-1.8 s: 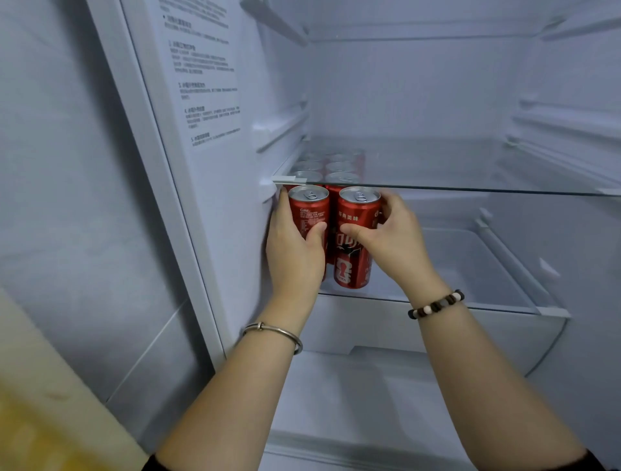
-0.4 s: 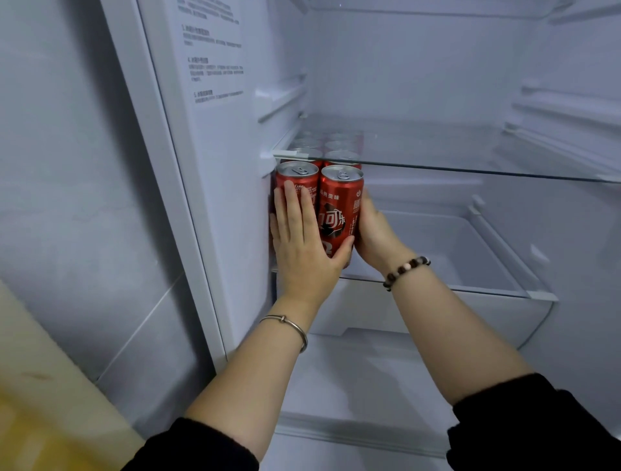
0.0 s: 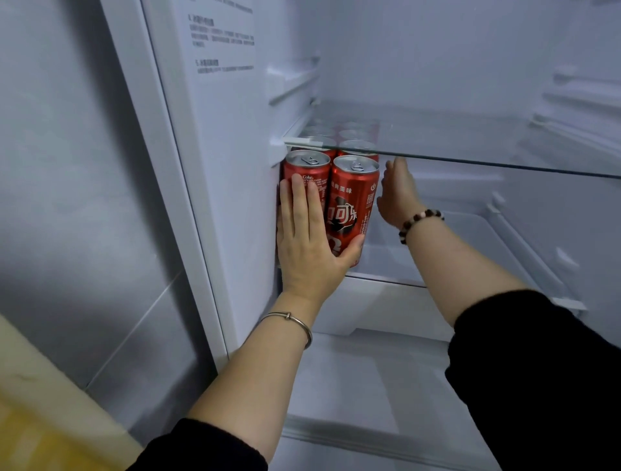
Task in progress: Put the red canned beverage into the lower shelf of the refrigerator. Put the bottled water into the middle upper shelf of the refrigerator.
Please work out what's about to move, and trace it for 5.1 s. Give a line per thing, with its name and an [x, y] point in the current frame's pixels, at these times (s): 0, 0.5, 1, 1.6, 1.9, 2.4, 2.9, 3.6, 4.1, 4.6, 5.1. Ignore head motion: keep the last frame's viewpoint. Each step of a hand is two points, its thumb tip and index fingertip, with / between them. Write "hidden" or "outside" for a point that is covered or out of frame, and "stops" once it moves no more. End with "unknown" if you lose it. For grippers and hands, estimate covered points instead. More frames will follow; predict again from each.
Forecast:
left hand: [360, 226]/[308, 180] [359, 225]/[309, 181] [360, 225]/[308, 181] [357, 242]/[319, 195] [380, 293]/[374, 242] outside/[477, 408] unknown
right hand: [392, 157]/[386, 168] [359, 158]/[347, 174] [366, 153]/[335, 173] [383, 203]/[378, 201] [412, 265]/[433, 231] outside/[535, 441] unknown

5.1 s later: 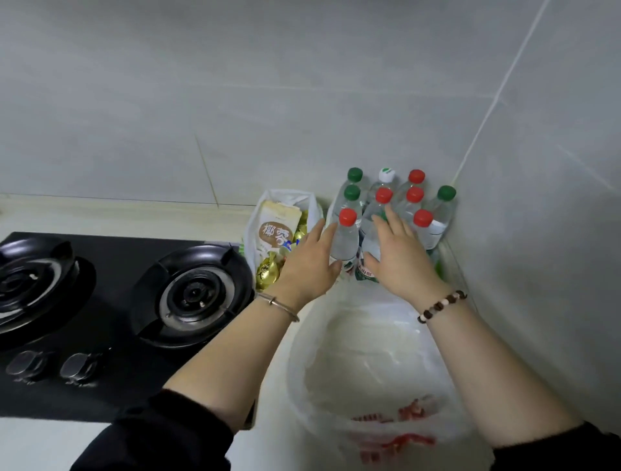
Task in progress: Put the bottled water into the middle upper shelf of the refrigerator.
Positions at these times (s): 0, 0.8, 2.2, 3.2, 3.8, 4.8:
red-capped water bottle: [343, 243] [347, 251] outside hidden hidden hidden
green-capped water bottle: [370, 253] [375, 251] outside hidden hidden hidden
left hand: [341, 260]/[334, 217] [351, 240]/[348, 229] outside unknown
right hand: [364, 249]/[375, 209] [377, 233]/[373, 219] outside unknown

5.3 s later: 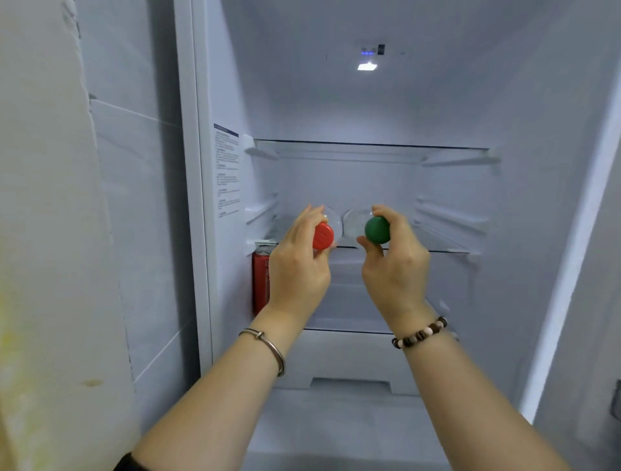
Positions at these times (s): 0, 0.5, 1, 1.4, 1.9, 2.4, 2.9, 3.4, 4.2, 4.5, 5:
red-capped water bottle: [326, 228] [296, 215] [287, 208] [282, 205] [281, 203] [281, 203] [284, 200] [290, 209] hidden hidden hidden
green-capped water bottle: [364, 226] [334, 219] [316, 212] [310, 207] [308, 206] [305, 205] [308, 206] [317, 212] hidden hidden hidden
left hand: [322, 243]/[319, 213] [300, 236]/[299, 212] [293, 228]/[298, 215] [290, 220]/[290, 206] [278, 221]/[278, 213] [278, 221]/[276, 213] [279, 207]/[282, 211] [322, 284]/[320, 266] outside unknown
right hand: [363, 235]/[374, 211] [339, 235]/[355, 225] [326, 225]/[330, 209] [318, 217]/[326, 216] [305, 216]/[319, 198] [301, 221]/[314, 201] [300, 220]/[314, 202] [348, 283]/[362, 256] outside unknown

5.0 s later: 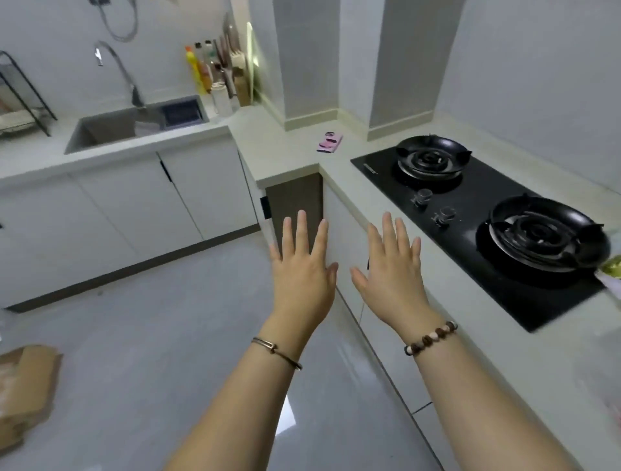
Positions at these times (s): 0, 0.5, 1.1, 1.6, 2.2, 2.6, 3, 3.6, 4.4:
green-capped water bottle: hidden outside outside outside outside outside outside outside [288, 228]
red-capped water bottle: hidden outside outside outside outside outside outside outside [317, 221]
left hand: [335, 259]/[322, 214] [488, 226]/[498, 185] outside outside outside outside outside outside [293, 205]/[281, 190]
right hand: [352, 260]/[372, 216] [504, 243]/[542, 212] outside outside outside outside outside outside [303, 198]/[308, 186]

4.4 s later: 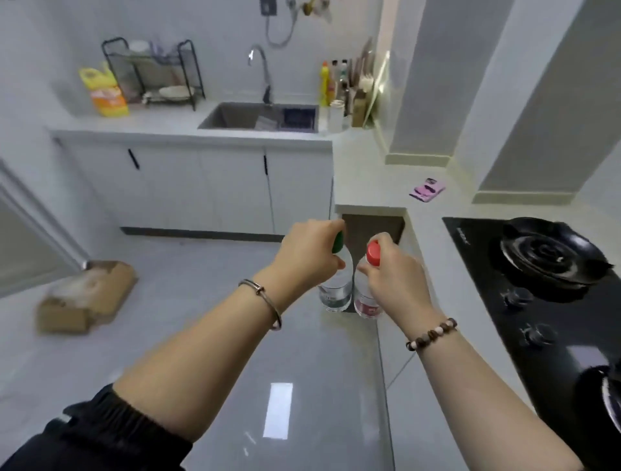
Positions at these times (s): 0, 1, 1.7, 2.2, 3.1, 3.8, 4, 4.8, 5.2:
green-capped water bottle: [336, 276] outside hidden hidden hidden hidden hidden hidden hidden
red-capped water bottle: [368, 284] outside hidden hidden hidden hidden hidden hidden hidden
left hand: [347, 262]/[340, 241] outside unknown
right hand: [360, 257]/[371, 247] outside unknown

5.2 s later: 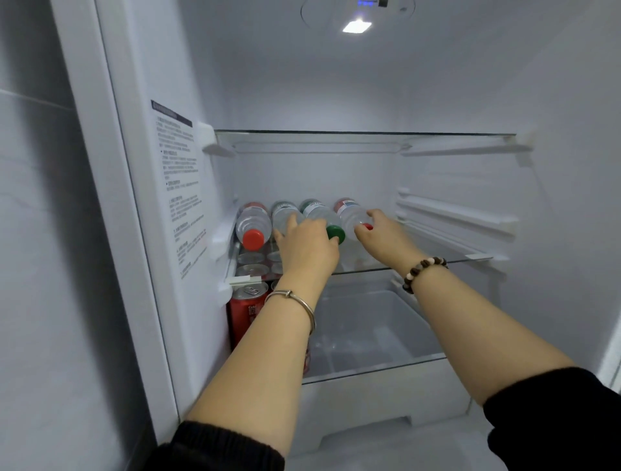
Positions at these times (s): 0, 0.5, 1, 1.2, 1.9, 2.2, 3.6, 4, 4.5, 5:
red-capped water bottle: [353, 216] [350, 215] [366, 223] [366, 223] hidden hidden hidden hidden hidden hidden
left hand: [334, 232]/[325, 224] [332, 232]/[327, 232] [370, 281]/[370, 258] [419, 360]/[422, 323] outside unknown
right hand: [360, 225]/[365, 215] [359, 224]/[367, 208] [414, 285]/[428, 264] [457, 373]/[478, 339] outside unknown

